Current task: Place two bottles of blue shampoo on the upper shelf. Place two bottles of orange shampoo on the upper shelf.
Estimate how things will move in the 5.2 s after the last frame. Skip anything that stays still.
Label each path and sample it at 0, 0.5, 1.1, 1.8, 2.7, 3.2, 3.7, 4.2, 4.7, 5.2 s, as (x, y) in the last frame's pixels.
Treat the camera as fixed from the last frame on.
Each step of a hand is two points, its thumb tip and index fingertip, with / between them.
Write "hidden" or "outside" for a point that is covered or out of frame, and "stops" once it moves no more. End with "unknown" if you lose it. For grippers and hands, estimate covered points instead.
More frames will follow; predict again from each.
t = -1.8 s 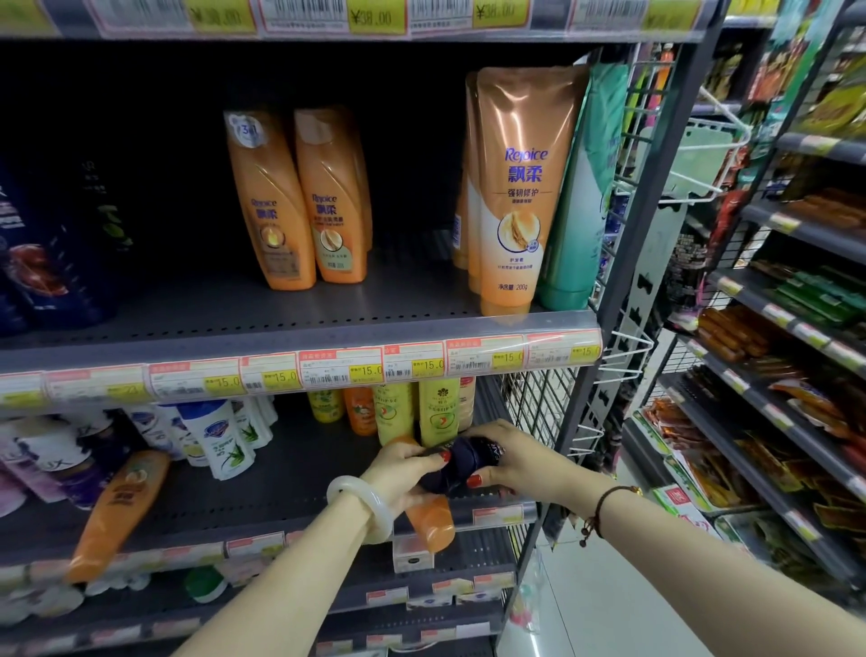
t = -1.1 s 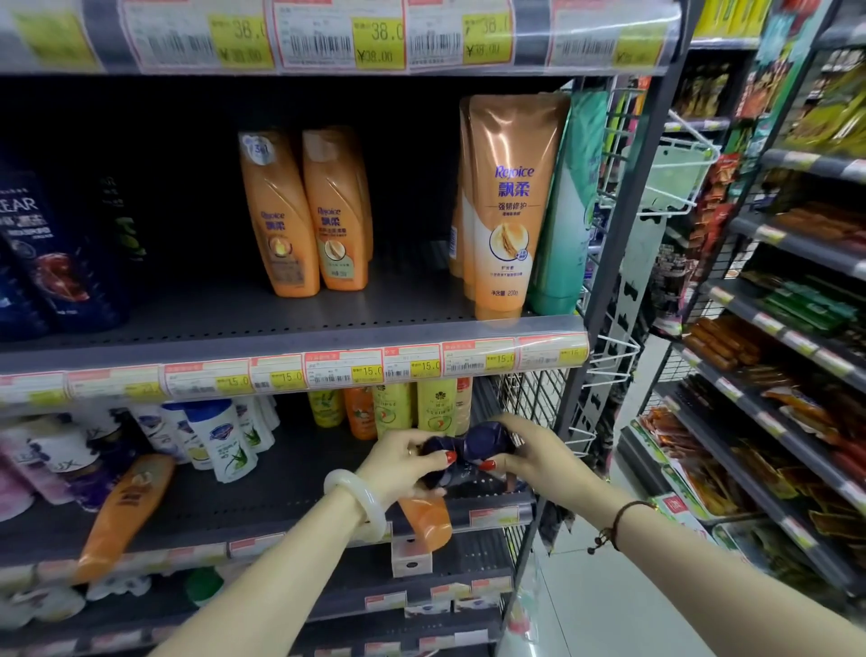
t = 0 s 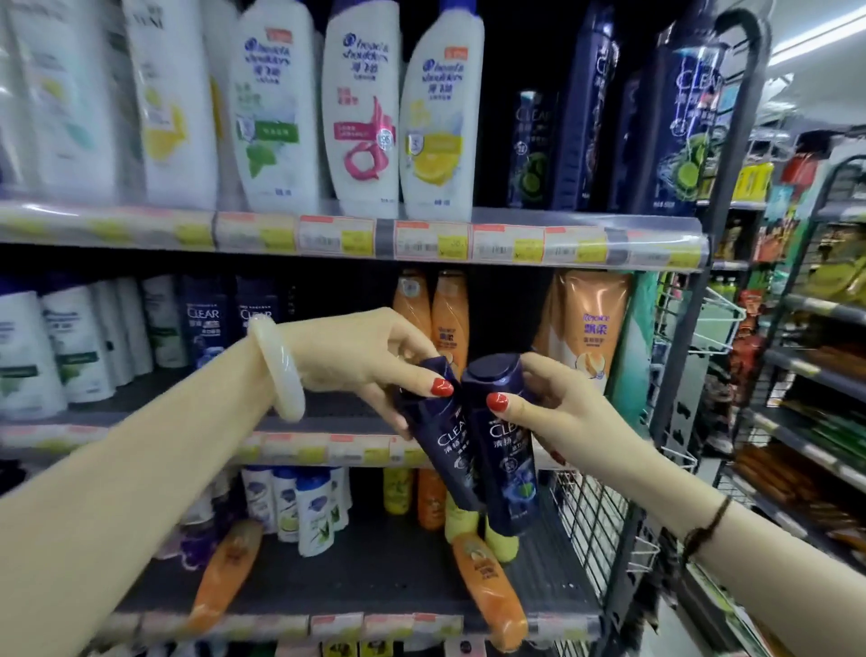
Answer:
dark blue Clear shampoo bottle with green lime label: (444, 431) (247, 347) (177, 336) (140, 340) (198, 342) (201, 343) (198, 350) stops
dark blue Clear shampoo bottle with blue splash label: (502, 442) (278, 358) (219, 343) (178, 339) (248, 344) stops
left hand: (450, 388)/(451, 397) (244, 312)/(268, 306) (174, 301)/(193, 303) (152, 294)/(166, 293) (198, 356)/(189, 346) (196, 359)/(191, 347) (166, 424)/(160, 416) (235, 583)/(247, 562) (395, 592)/(401, 566) (421, 591)/(420, 564)
right hand: (493, 397)/(479, 373) (280, 312)/(295, 295) (223, 310)/(233, 295) (189, 293)/(202, 286) (241, 355)/(258, 349) (239, 356)/(253, 354) (221, 420)/(232, 416) (321, 580)/(323, 567) (478, 588)/(480, 571) (501, 581)/(493, 565)

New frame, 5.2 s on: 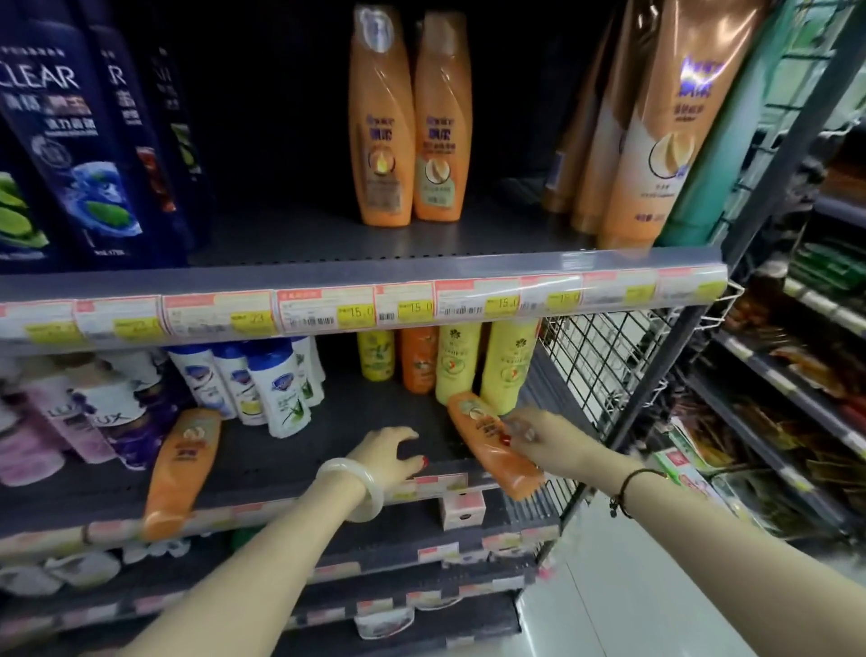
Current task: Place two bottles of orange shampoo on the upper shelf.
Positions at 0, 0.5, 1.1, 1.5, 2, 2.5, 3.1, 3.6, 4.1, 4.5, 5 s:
orange Rejoice shampoo bottle: (494, 444) (474, 449) (473, 452) (480, 442) (469, 423) (379, 436) (255, 474) (275, 465) (261, 455) (258, 457) (284, 435)
orange Rejoice shampoo bottle: (183, 471) (183, 471) (183, 471) (183, 471) (183, 471) (183, 471) (180, 471) (203, 468) (183, 459) (175, 456) (198, 444)
left hand: (423, 457)/(417, 430) (418, 459)/(414, 430) (408, 462)/(405, 430) (403, 463)/(403, 430) (399, 463)/(400, 431) (295, 450)/(293, 419) (185, 477)/(172, 444) (215, 474)/(188, 471) (180, 467)/(176, 445) (174, 472)/(178, 428) (215, 418)/(207, 405)
right hand: (512, 437)/(500, 422) (486, 459)/(454, 429) (470, 476)/(446, 433) (477, 460)/(466, 426) (449, 415)/(467, 399) (357, 436)/(378, 406) (220, 477)/(253, 447) (244, 467)/(276, 442) (231, 454)/(258, 424) (224, 455)/(257, 424) (257, 434)/(278, 400)

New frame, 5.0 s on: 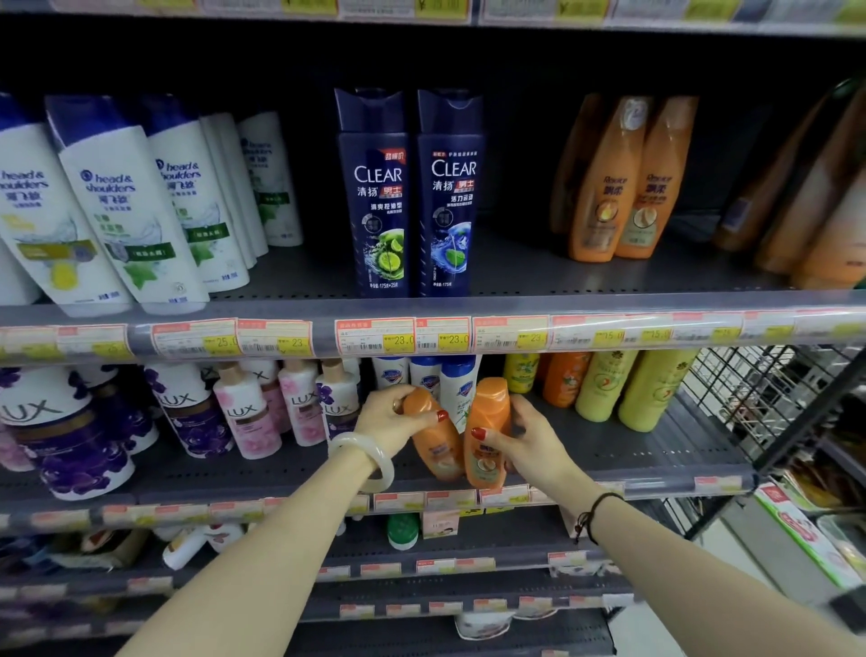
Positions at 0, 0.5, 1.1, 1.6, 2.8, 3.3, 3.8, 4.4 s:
orange Rejoice shampoo bottle: (487, 433) (507, 430) (560, 428) (670, 313) (722, 202) (700, 199) stops
orange Rejoice shampoo bottle: (433, 435) (456, 432) (492, 424) (553, 300) (651, 203) (638, 196) stops
left hand: (441, 415)/(436, 404) (461, 437)/(454, 405) (496, 417)/(508, 380) (554, 283)/(576, 236) (649, 219)/(632, 176) (625, 222)/(616, 189) (671, 162)/(606, 160) (664, 184)/(608, 160)
right hand: (476, 431)/(486, 404) (501, 436)/(505, 408) (550, 422)/(551, 387) (675, 291)/(643, 256) (711, 214)/(709, 179) (693, 216)/(699, 189) (714, 188)/(680, 176) (709, 186)/(659, 187)

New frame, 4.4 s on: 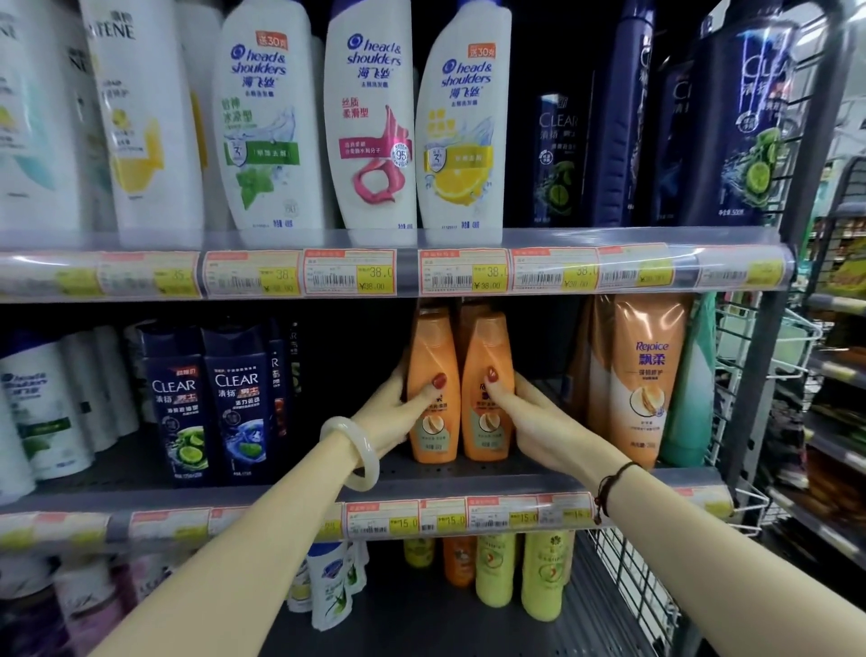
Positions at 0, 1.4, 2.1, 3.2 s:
left hand: (447, 378)/(426, 350) (405, 441)/(397, 400) (183, 467)/(168, 459) (190, 448)/(211, 399)
right hand: (483, 380)/(475, 370) (494, 430)/(507, 416) (259, 471)/(293, 412) (233, 441)/(268, 393)

